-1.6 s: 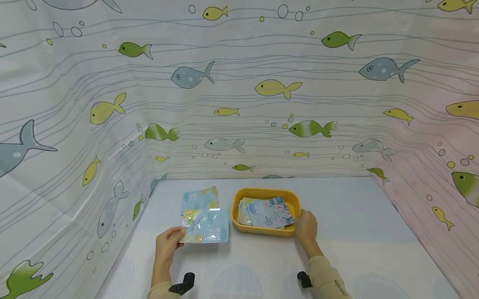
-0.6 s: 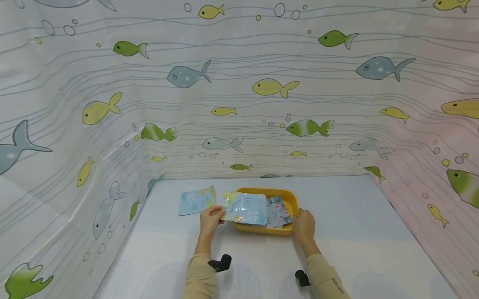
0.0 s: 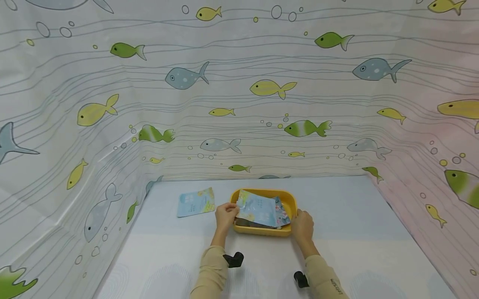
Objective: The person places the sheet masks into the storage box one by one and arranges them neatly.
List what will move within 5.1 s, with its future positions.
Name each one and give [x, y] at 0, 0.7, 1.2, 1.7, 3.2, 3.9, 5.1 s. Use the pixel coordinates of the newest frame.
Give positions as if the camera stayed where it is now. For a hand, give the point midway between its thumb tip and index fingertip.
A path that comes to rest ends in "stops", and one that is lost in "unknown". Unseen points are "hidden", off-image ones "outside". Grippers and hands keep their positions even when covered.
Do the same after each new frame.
light blue and yellow sheet mask packet: [257, 208] [263, 210] stops
left hand: [234, 208] [241, 209] [241, 213] [238, 217] [186, 213] [176, 213] [176, 216]

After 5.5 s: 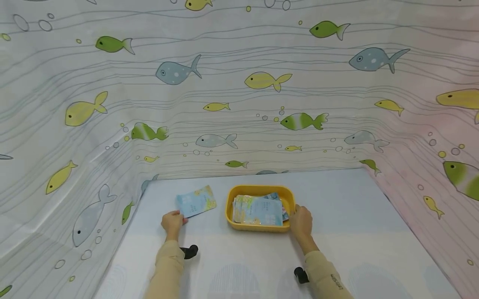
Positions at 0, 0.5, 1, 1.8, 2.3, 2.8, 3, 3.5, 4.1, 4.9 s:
light blue and yellow sheet mask packet: [196, 201] [199, 199] [213, 195] [245, 201] [253, 202] [259, 209] stops
left hand: [175, 217] [175, 217] [190, 212] [220, 213] [230, 211] [235, 214] [237, 216] [236, 216] [227, 214] [222, 219]

